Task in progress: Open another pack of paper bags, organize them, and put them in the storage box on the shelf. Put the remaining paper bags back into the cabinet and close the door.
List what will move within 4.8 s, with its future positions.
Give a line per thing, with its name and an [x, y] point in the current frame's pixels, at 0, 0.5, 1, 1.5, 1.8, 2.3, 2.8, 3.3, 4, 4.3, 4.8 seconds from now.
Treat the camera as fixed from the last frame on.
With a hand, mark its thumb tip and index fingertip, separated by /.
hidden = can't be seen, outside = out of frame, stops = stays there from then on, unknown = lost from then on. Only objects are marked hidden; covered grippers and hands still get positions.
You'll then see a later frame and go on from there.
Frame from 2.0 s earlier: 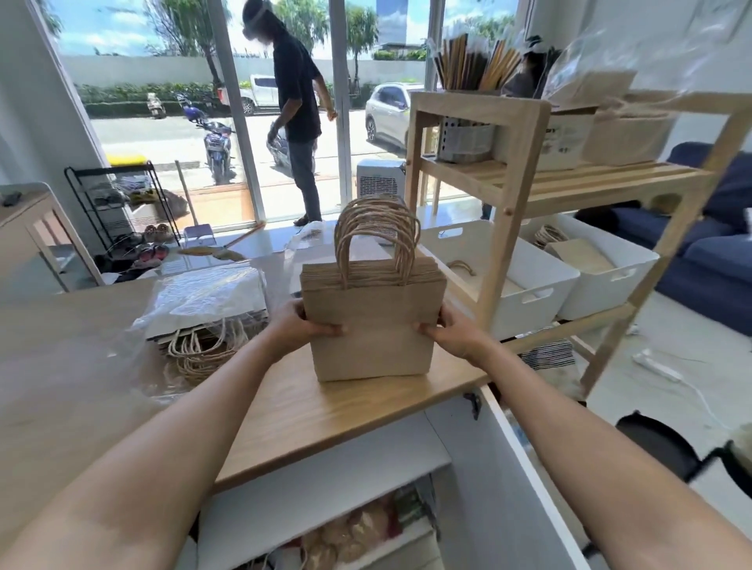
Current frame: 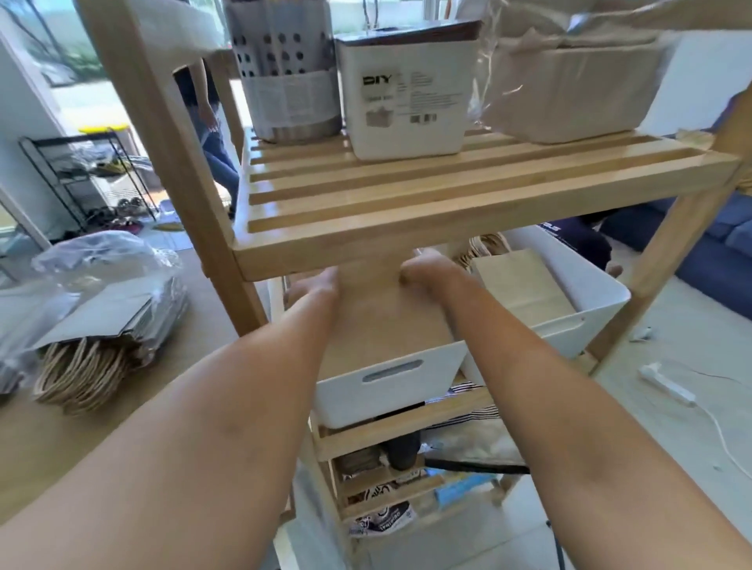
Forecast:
stack of brown paper bags: [376, 315] [363, 318] [367, 314] [387, 299] stops
small plastic pack of paper bags: [108, 317] [108, 317] [108, 317] [108, 317] [108, 317] [108, 317] [108, 317] [107, 334] outside outside outside
left hand: [329, 276]/[307, 292] [353, 335]/[299, 328] [348, 326]/[328, 294] [355, 422]/[360, 361] [136, 499]/[168, 429] outside [16, 276]/[31, 305] [79, 318]/[54, 322] outside outside outside
right hand: [406, 276]/[408, 266] [407, 314]/[409, 313] [393, 293]/[390, 267] [404, 379]/[438, 350] [258, 476]/[315, 448] [77, 346]/[137, 333] [161, 255]/[188, 292] [134, 307]/[168, 315] outside/[48, 496] outside outside

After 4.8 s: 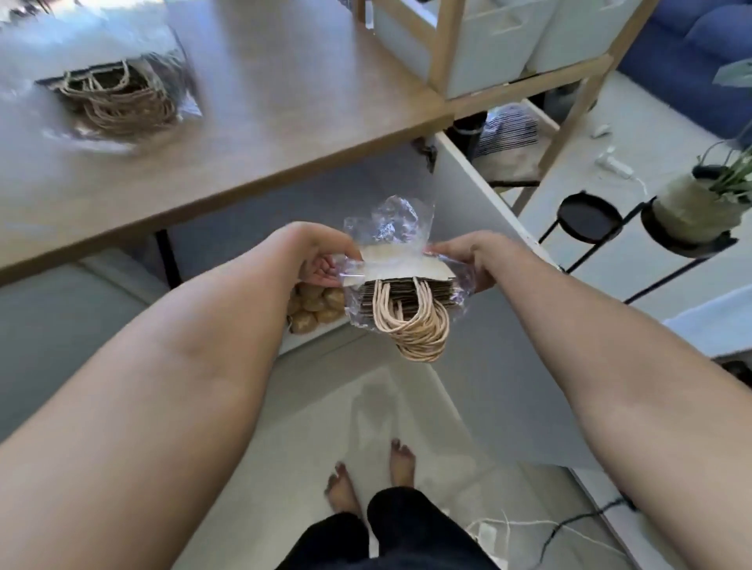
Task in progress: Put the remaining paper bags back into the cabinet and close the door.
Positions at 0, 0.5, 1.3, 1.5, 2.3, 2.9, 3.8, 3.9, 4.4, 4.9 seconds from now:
small plastic pack of paper bags: [402, 280] [378, 293] [328, 208] [326, 211] [325, 227] stops
large plastic pack of paper bags: [106, 73] [106, 73] [106, 73] [106, 73] [106, 73] [106, 73] [146, 101] [161, 96] [352, 180] [365, 305]
left hand: [362, 268]/[346, 272] [350, 288]/[344, 291] [299, 190]/[302, 204] [297, 199]/[298, 212] [210, 183]/[175, 187] outside [76, 51]/[81, 69] [98, 41]/[103, 67] [314, 123]/[305, 143] [333, 279]/[321, 282]
right hand: [417, 258]/[435, 275] [396, 247]/[397, 271] [344, 184]/[343, 190] [347, 193]/[349, 194] [280, 157]/[292, 162] outside/[194, 38] [159, 55]/[185, 64] [191, 51]/[198, 56] [402, 168]/[414, 167] [415, 318]/[421, 308]

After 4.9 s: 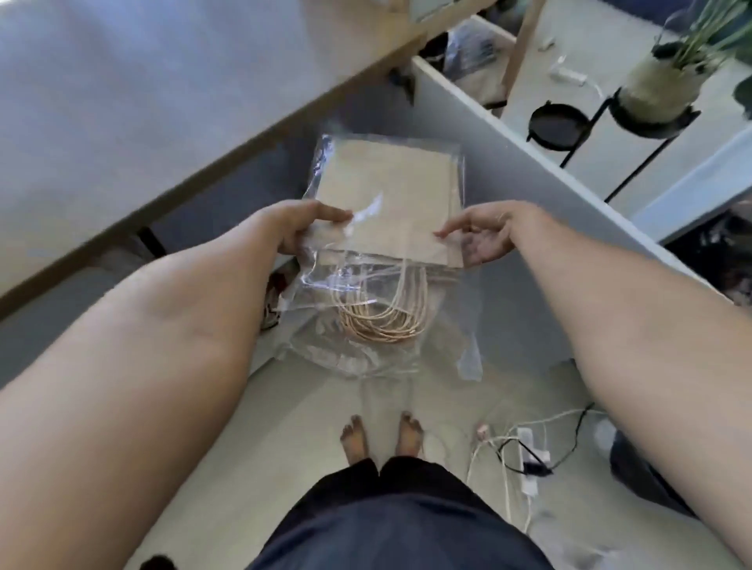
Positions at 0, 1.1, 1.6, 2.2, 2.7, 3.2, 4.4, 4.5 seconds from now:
small plastic pack of paper bags: [318, 187] [318, 187] [318, 187] [282, 168] [293, 169] [309, 166] [317, 173] [317, 173]
large plastic pack of paper bags: [382, 247] [267, 255] [248, 246] [221, 237] [220, 239] [220, 235] [218, 246] [218, 246]
white cabinet door: [535, 259] [535, 259] [535, 259] [535, 259] [535, 259] [535, 259] [535, 259] [486, 240]
left hand: [352, 223]/[335, 235] [233, 240]/[223, 261] unknown
right hand: [437, 243]/[438, 235] [291, 222]/[295, 221] [266, 210]/[264, 207] [270, 187]/[273, 164] [309, 198]/[298, 181] [332, 190]/[331, 170] [460, 153]/[490, 106] [459, 165]/[502, 123]

